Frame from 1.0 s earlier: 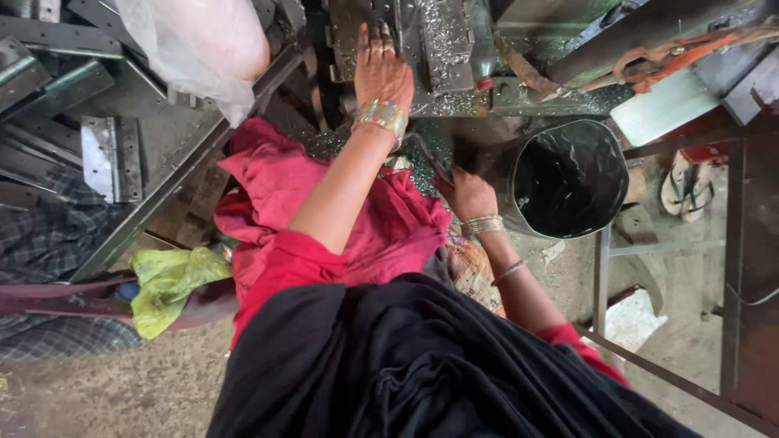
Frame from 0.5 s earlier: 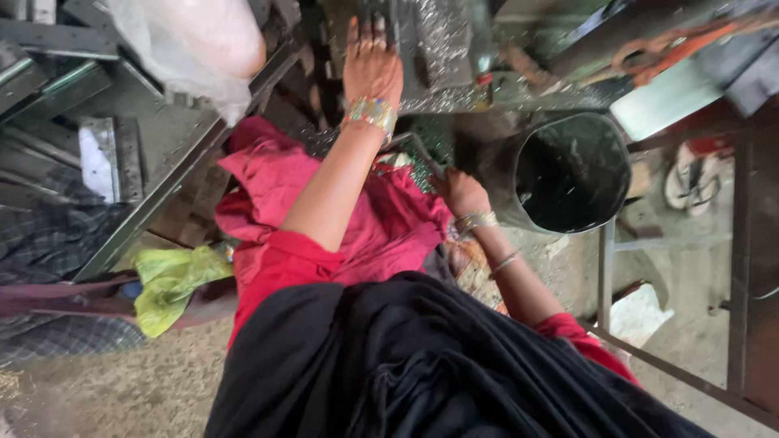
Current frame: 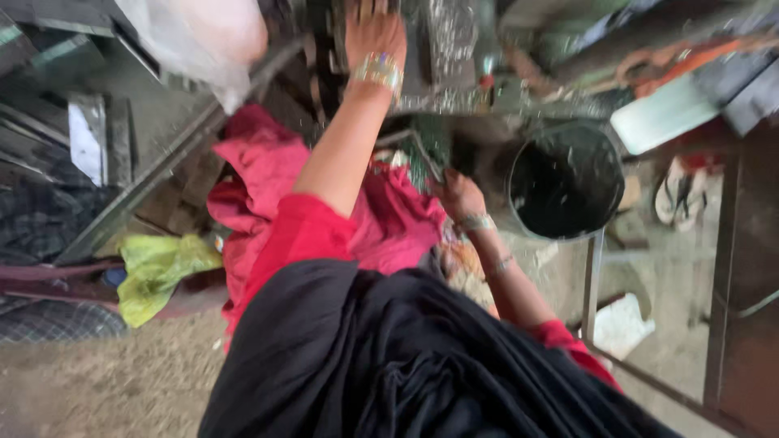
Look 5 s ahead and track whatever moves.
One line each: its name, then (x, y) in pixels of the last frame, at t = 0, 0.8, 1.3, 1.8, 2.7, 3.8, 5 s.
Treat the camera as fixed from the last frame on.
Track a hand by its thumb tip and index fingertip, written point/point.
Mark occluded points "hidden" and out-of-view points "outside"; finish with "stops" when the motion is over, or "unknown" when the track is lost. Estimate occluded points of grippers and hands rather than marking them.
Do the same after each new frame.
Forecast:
bent metal lever handle: (424, 153) (434, 134) (434, 134) (434, 134) (432, 123) (429, 156) (432, 138)
steel hinge with holes: (100, 141) (100, 141) (103, 96) (217, 80) (394, 55) (383, 15) outside
left hand: (392, 25)/(388, 23) (175, 136)/(161, 128) (116, 108)/(83, 95) (89, 122)/(72, 113) (404, 102)/(397, 96) (406, 66)/(396, 54) (393, 24)/(384, 19)
right hand: (427, 181)/(444, 182) (485, 102)/(480, 105) (477, 98)/(476, 103) (466, 99)/(464, 109) (451, 116)/(461, 115) (443, 179)/(445, 158) (440, 163)/(457, 159)

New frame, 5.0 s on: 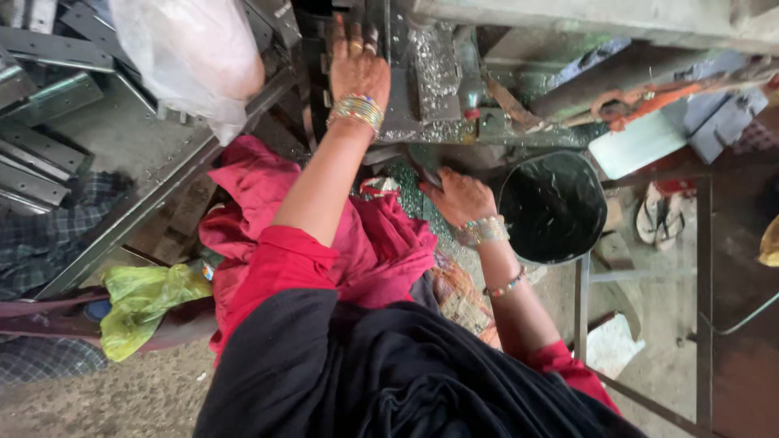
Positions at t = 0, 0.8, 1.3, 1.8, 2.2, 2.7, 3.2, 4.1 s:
bent metal lever handle: (419, 167) (432, 172) (432, 172) (416, 179) (415, 180) (417, 181) (422, 186) (413, 177)
steel hinge with holes: (362, 17) (406, 114) (394, 84) (376, 80) (376, 84) (378, 75) (377, 85) (372, 62)
left hand: (380, 63)/(372, 58) (386, 143)/(386, 120) (388, 98)/(380, 85) (383, 125)/(382, 108) (384, 125)/(379, 115) (389, 119)/(381, 101) (386, 114)/(380, 108) (379, 79)/(373, 80)
right hand: (427, 191)/(443, 187) (449, 137)/(458, 132) (453, 146)/(456, 149) (420, 200)/(438, 200) (422, 201)/(441, 205) (419, 202)/(436, 203) stops

